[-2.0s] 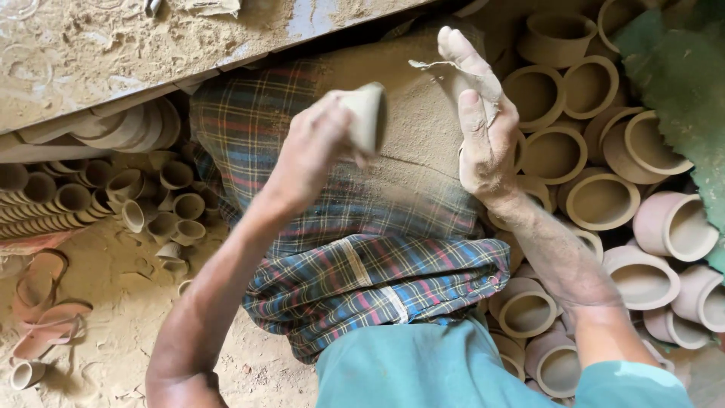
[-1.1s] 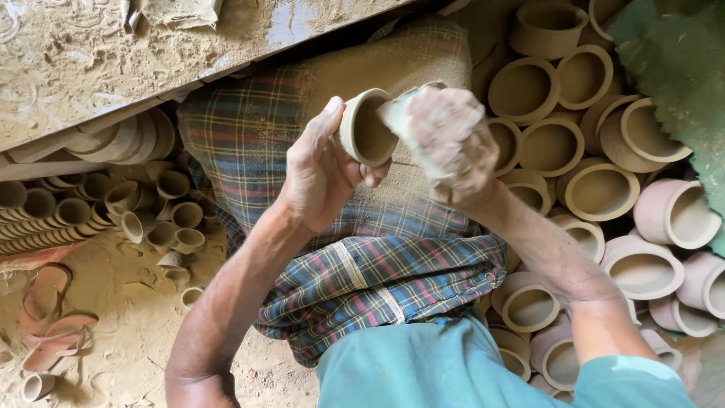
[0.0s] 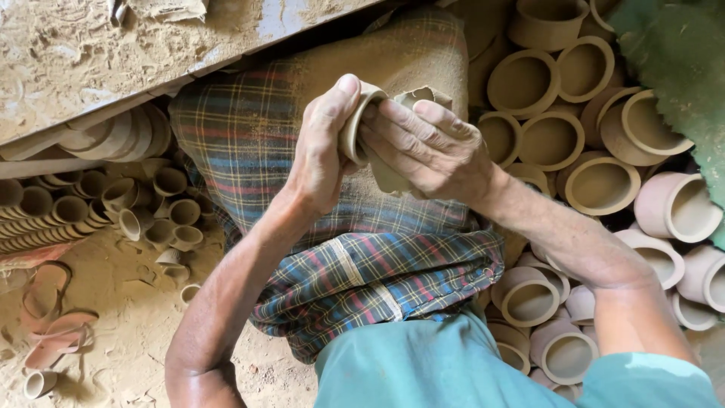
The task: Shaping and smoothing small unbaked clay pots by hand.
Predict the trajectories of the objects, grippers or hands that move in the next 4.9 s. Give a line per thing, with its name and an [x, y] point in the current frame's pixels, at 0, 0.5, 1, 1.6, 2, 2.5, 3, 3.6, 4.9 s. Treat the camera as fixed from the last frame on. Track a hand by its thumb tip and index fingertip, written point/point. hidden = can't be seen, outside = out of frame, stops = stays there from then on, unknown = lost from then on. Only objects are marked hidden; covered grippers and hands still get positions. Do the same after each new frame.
small ribbed clay cup: [360, 122] [364, 116] [370, 108] [376, 113] [371, 101] [379, 85] [392, 107] [390, 100] [383, 84]
worn piece of sandpaper: [403, 142] [401, 157] [414, 139] [410, 140] [406, 140] [415, 123] [427, 142] [427, 123] [412, 123]
left hand: [343, 83]/[372, 111] [343, 74]/[370, 105] [364, 100]/[378, 72] [378, 97]/[390, 76] [354, 52]/[383, 80] [362, 50]/[387, 51] [383, 77]/[402, 70] [391, 95]/[404, 66] [397, 63]/[385, 60]
right hand: [384, 146]/[367, 127] [375, 148]/[352, 140] [378, 149]/[367, 148] [427, 96]/[387, 108] [374, 138]/[367, 133] [400, 120]/[396, 124] [428, 136]/[410, 142] [411, 107]/[397, 128] [448, 103]/[414, 110]

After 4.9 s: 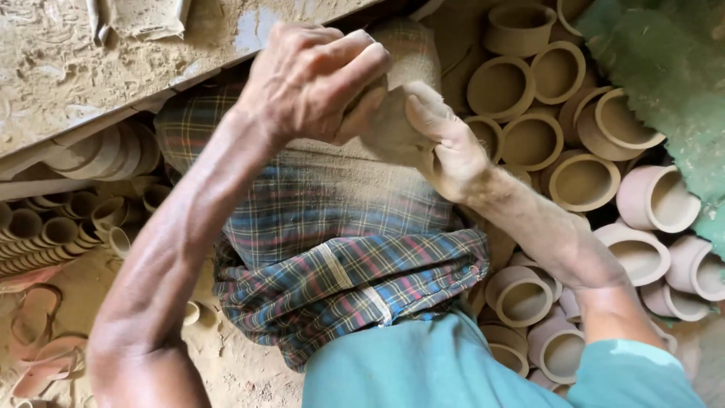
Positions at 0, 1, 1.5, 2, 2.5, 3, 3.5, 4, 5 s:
small ribbed clay cup: [365, 93] [358, 105] [365, 103] [376, 91] [371, 107] [353, 90] [354, 93] [354, 60] [329, 72]
worn piece of sandpaper: [394, 127] [394, 131] [404, 134] [416, 129] [413, 142] [445, 94] [400, 94] [392, 114] [393, 80]
left hand: [376, 73]/[365, 71] [353, 97]/[368, 61] [350, 82]/[369, 72] [362, 43]/[382, 65] [354, 86]/[380, 72] [340, 29]/[366, 56] [337, 31]/[369, 73] [327, 31]/[354, 38] [303, 16]/[346, 46]
right hand: [426, 107]/[396, 115] [403, 131]/[375, 105] [401, 119]/[362, 116] [370, 132]/[364, 116] [400, 139]/[365, 132] [412, 88]/[403, 83] [366, 104]/[349, 94] [367, 137]/[349, 112] [345, 95]/[336, 85]

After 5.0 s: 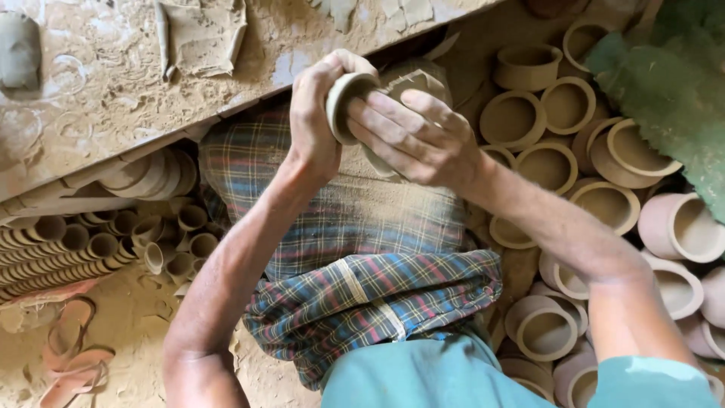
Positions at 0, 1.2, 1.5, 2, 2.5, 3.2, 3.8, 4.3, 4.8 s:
small ribbed clay cup: [350, 107] [385, 106] [394, 114] [374, 112] [380, 109] [385, 108] [324, 149] [329, 150] [331, 135]
worn piece of sandpaper: [406, 113] [423, 138] [430, 144] [411, 152] [405, 146] [415, 127] [442, 129] [365, 156] [362, 160]
left hand: [331, 63]/[365, 85] [370, 97]/[384, 90] [389, 89]/[393, 92] [364, 78]/[381, 87] [370, 67]/[383, 92] [401, 82]/[389, 77] [304, 105]/[333, 114] [306, 107]/[342, 127] [309, 87]/[340, 109]
right hand: [363, 126]/[356, 118] [389, 140]/[381, 139] [400, 147]/[393, 153] [394, 149]/[374, 146] [367, 154]/[367, 143] [438, 95]/[400, 94] [434, 145]/[422, 104] [329, 186]/[323, 169] [322, 174]/[320, 156]

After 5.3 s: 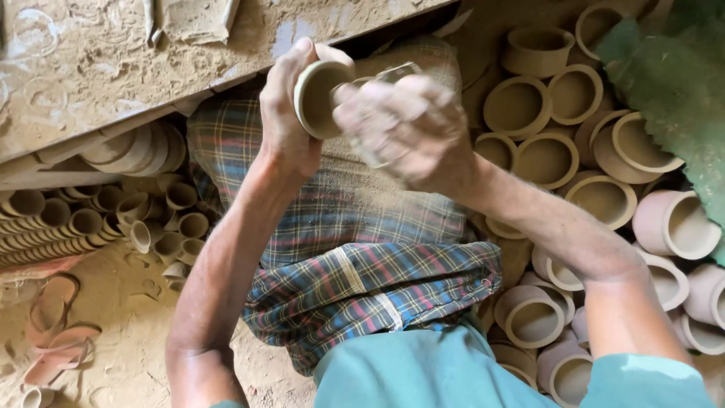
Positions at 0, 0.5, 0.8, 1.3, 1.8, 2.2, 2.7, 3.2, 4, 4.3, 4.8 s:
small ribbed clay cup: [323, 99] [340, 100] [359, 94] [335, 99] [315, 104] [336, 122] [342, 105] [316, 99] [339, 101] [342, 85] [311, 88]
worn piece of sandpaper: [383, 113] [377, 131] [396, 113] [387, 126] [437, 115] [384, 117] [382, 130] [389, 99] [381, 143] [407, 79] [405, 115]
left hand: [295, 46]/[336, 64] [322, 54]/[352, 68] [344, 36]/[371, 67] [380, 69]/[359, 55] [288, 60]/[316, 66] [315, 74]/[351, 97] [318, 60]/[351, 84] [290, 49]/[325, 67] [313, 67]/[343, 67] [327, 32]/[358, 64] [369, 43]/[363, 41]
right hand: [347, 138]/[343, 113] [358, 160]/[342, 148] [362, 145]/[354, 124] [415, 82]/[379, 80] [435, 126]/[415, 92] [338, 145]/[330, 134] [348, 132]/[339, 107] [398, 103]/[361, 88] [373, 148]/[345, 133] [361, 139]/[346, 124] [418, 74]/[382, 74]

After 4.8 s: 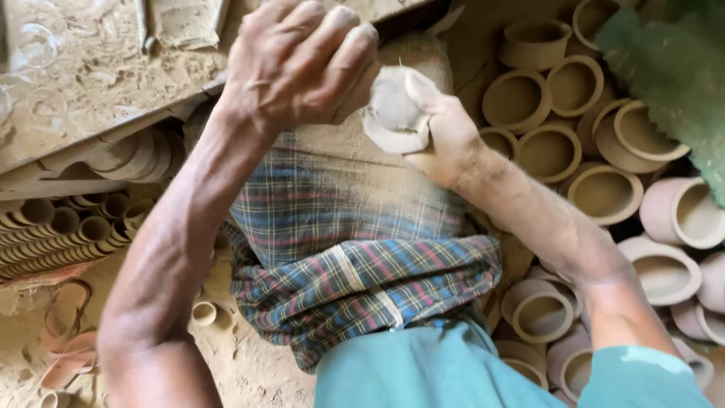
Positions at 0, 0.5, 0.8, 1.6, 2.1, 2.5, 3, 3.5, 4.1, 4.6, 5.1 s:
small ribbed clay cup: [302, 89] [272, 93] [202, 133] hidden hidden hidden hidden hidden hidden hidden hidden
worn piece of sandpaper: [397, 111] [398, 84] [389, 71] [437, 80] [460, 84] [495, 105] [476, 109] [472, 112] [445, 111] [452, 114] [471, 114]
small ribbed clay cup: hidden hidden hidden outside outside outside outside [342, 74] [403, 106] [397, 105] [380, 119]
left hand: [353, 42]/[348, 40] [225, 48]/[265, 56] [154, 99]/[202, 100] outside unknown
right hand: [407, 70]/[372, 72] [417, 83]/[393, 74] [401, 65]/[374, 50] [459, 80]/[438, 68] [486, 66]/[462, 63] [521, 92]/[499, 75] [510, 92]/[478, 76] [503, 88]/[462, 79] [466, 94]/[433, 82] [473, 102]/[437, 90] [501, 106]/[471, 89]

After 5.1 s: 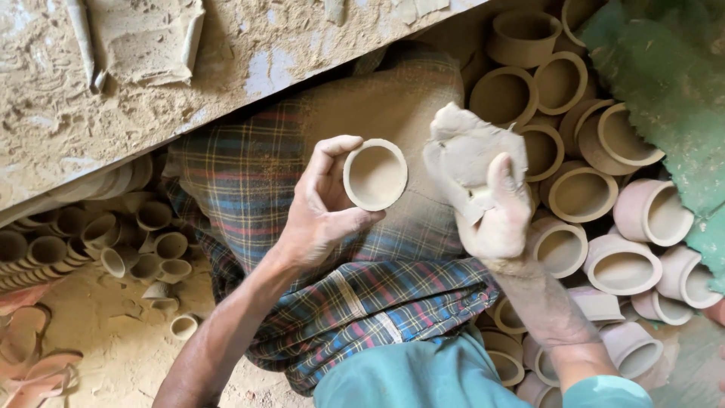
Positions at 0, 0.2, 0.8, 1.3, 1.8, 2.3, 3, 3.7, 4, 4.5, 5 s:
worn piece of sandpaper: [473, 162] [483, 165] [471, 170] [466, 170] [468, 169] [472, 173] [475, 182] [462, 187] [467, 197] [463, 186] [467, 182]
small ribbed clay cup: [375, 175] [373, 188] [374, 193] [371, 188] [413, 176] [451, 171] [448, 178] [449, 192] [451, 191] [450, 189] [440, 184]
left hand: [376, 218]/[362, 143] [378, 233]/[367, 157] [374, 227]/[369, 162] [383, 219]/[355, 148] [417, 211]/[389, 152] [438, 204]/[429, 140] [439, 206]/[426, 143] [431, 220]/[433, 159] [427, 218]/[435, 159] [436, 165]/[434, 146] [433, 157]/[435, 142]
right hand: [508, 159]/[474, 131] [519, 153]/[482, 123] [508, 153]/[474, 117] [501, 153]/[464, 118] [498, 153]/[457, 120] [520, 148]/[447, 106] [488, 123]/[428, 106] [431, 195]/[406, 148] [444, 135]/[418, 156] [462, 128]/[401, 126] [466, 132]/[439, 136]

